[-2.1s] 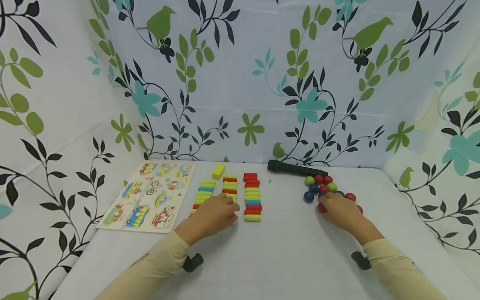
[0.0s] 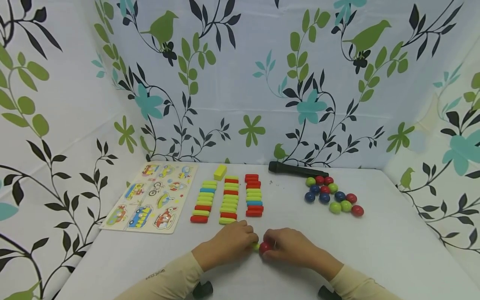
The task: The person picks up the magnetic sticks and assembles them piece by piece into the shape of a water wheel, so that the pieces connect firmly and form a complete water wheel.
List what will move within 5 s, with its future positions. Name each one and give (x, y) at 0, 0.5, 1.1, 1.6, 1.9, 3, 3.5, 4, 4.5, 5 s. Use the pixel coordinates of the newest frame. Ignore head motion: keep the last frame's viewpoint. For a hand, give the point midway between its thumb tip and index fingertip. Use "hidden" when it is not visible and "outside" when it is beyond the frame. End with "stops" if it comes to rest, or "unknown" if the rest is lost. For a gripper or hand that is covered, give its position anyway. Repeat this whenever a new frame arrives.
red magnetic ball: (265, 248) (263, 251) (263, 251) (263, 251) (263, 251) (265, 266) (264, 262) stops
lime green magnetic stick: (256, 246) (252, 247) (251, 246) (251, 245) (251, 245) (250, 270) stops
red magnetic stick: (253, 214) (253, 214) (252, 219) (257, 226) (260, 236) (251, 254) stops
red magnetic stick: (255, 209) (255, 209) (255, 209) (255, 209) (255, 209) (259, 218) (266, 238) (262, 243) stops
left hand: (251, 246) (247, 247) (243, 245) (243, 243) (243, 244) (243, 273) (243, 270) (244, 269) (244, 272) (242, 267)
right hand: (259, 250) (254, 217) (250, 220) (252, 228) (252, 233) (257, 222) (260, 237) (258, 241) (257, 222) (249, 208)

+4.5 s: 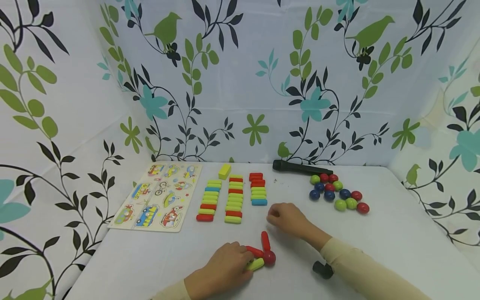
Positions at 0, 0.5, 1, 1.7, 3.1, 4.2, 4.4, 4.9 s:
lime green magnetic stick: (255, 265) (256, 265) (255, 265) (264, 269) (270, 270) (276, 266) stops
red magnetic stick: (255, 252) (255, 253) (256, 253) (256, 259) (257, 265) (263, 267) stops
red magnetic stick: (265, 242) (265, 242) (264, 242) (257, 243) (257, 248) (256, 254) stops
light blue magnetic stick: (259, 203) (256, 203) (269, 211) (268, 233) (263, 236) (256, 239) stops
lime green magnetic stick: (259, 197) (259, 197) (259, 197) (259, 197) (256, 199) (268, 226) (268, 232) (267, 233)
left hand: (250, 269) (247, 265) (246, 254) (248, 263) (247, 251) (246, 259) stops
right hand: (262, 220) (254, 206) (266, 214) (262, 234) (257, 202) (263, 227) (262, 232) (266, 211)

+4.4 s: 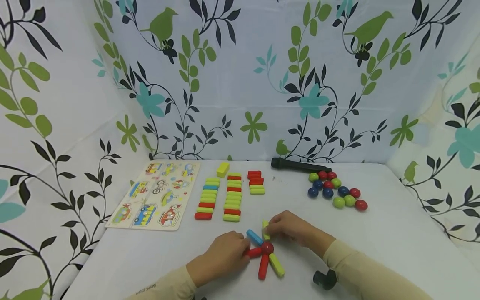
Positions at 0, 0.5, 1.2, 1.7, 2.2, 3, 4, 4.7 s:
lime green magnetic stick: (257, 192) (257, 192) (254, 192) (265, 206) (276, 238) (278, 240) stops
right hand: (261, 231) (265, 209) (255, 194) (263, 207) (274, 239) (271, 239) (289, 205) (303, 195)

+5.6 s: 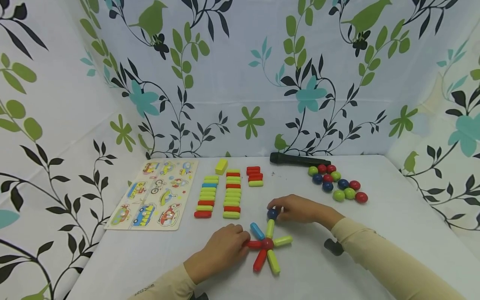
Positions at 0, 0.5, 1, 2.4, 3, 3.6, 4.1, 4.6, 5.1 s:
green magnetic ball: (338, 196) (338, 196) (335, 197) (292, 228) stops
lime green magnetic stick: (256, 183) (256, 183) (256, 183) (256, 183) (253, 184) (266, 198) (276, 217) (277, 219) (277, 221)
right hand: (268, 214) (315, 184) (327, 198) (280, 203) (252, 186) (266, 199) (276, 219) stops

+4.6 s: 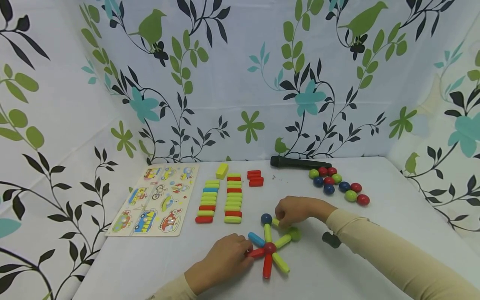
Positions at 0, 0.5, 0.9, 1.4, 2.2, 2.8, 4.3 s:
lime green magnetic stick: (281, 262) (281, 262) (281, 262) (283, 263) (288, 264) (292, 262) (294, 259)
red magnetic stick: (268, 266) (268, 266) (268, 266) (271, 268) (277, 272) (284, 272) (286, 271)
red magnetic stick: (257, 253) (257, 253) (257, 253) (259, 257) (261, 263) (266, 269) (268, 269)
light blue magnetic stick: (257, 240) (257, 240) (257, 240) (256, 243) (258, 248) (260, 254) (261, 254)
dark blue magnetic ball: (266, 219) (266, 219) (266, 219) (262, 220) (262, 224) (256, 228) (256, 228)
green magnetic ball: (295, 234) (295, 234) (295, 234) (292, 230) (292, 230) (285, 227) (285, 225)
dark blue magnetic ball: (329, 189) (329, 189) (329, 189) (329, 189) (324, 197) (321, 203) (311, 240)
left hand: (249, 256) (249, 257) (250, 257) (253, 262) (248, 245) (252, 255) (253, 256)
right hand: (276, 226) (276, 226) (281, 217) (265, 186) unknown

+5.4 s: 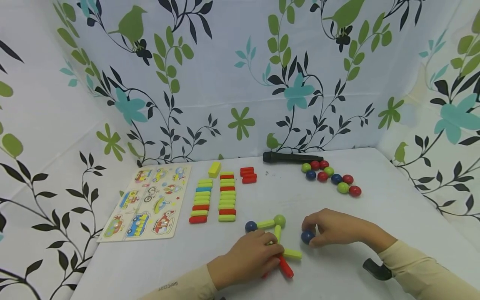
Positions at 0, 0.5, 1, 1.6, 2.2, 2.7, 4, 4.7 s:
lime green magnetic stick: (293, 253) (287, 250) (286, 250) (283, 246) stops
lime green magnetic stick: (277, 233) (267, 233) (265, 234) (268, 235) (267, 239) stops
dark blue magnetic ball: (251, 227) (237, 239) (236, 239) (239, 238) hidden hidden hidden hidden
green magnetic ball: (280, 221) (263, 223) stops
lime green magnetic stick: (265, 224) (254, 230) stops
dark blue magnetic ball: (307, 237) (309, 238) (301, 243) (294, 235) stops
red magnetic stick: (249, 181) (249, 181) (249, 181) (249, 181) (249, 181) (246, 181) (276, 221) (276, 229)
left hand: (277, 257) (272, 256) (269, 256) (271, 258) (262, 259) stops
right hand: (300, 239) (302, 240) (294, 245) (289, 236) (264, 190) (245, 182) (276, 224) (274, 231)

